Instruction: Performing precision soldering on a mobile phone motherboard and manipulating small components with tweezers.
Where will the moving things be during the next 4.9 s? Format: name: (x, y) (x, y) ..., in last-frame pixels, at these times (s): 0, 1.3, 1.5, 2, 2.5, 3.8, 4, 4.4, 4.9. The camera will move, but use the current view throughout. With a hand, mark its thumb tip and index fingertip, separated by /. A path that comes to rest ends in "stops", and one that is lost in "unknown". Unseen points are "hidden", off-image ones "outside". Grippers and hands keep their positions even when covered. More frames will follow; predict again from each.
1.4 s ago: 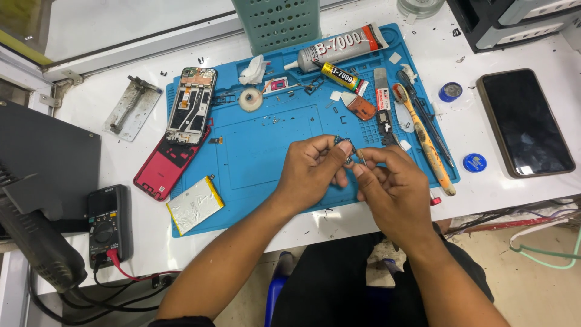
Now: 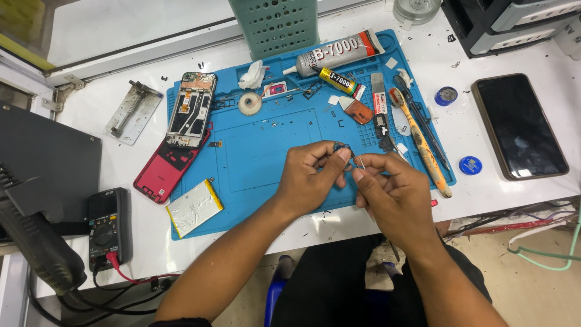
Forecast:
thin metal tweezers: (366, 171) (372, 170) (374, 171) (378, 176) (391, 182) (387, 181) (387, 179) (389, 181) (390, 183)
right hand: (360, 172)/(355, 160) (367, 171)/(364, 155) (368, 170)/(363, 156) (368, 172)/(361, 164) (381, 164)/(375, 157) (367, 169)/(361, 166) (364, 175)/(363, 177) (365, 168)/(362, 175) (384, 162)/(361, 171)

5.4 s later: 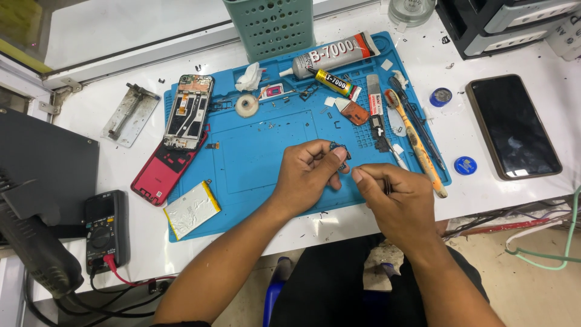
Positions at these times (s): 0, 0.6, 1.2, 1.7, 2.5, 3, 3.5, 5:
thin metal tweezers: (386, 186) (393, 221) (381, 210) (371, 176) (361, 168) (361, 169) (362, 171) (357, 171)
right hand: (358, 173)/(354, 172) (429, 219)/(422, 192) (404, 200)/(398, 168) (359, 169)/(353, 162) (355, 171)/(352, 157) (356, 173)/(352, 159) (356, 177)/(351, 162) (351, 175)/(347, 160)

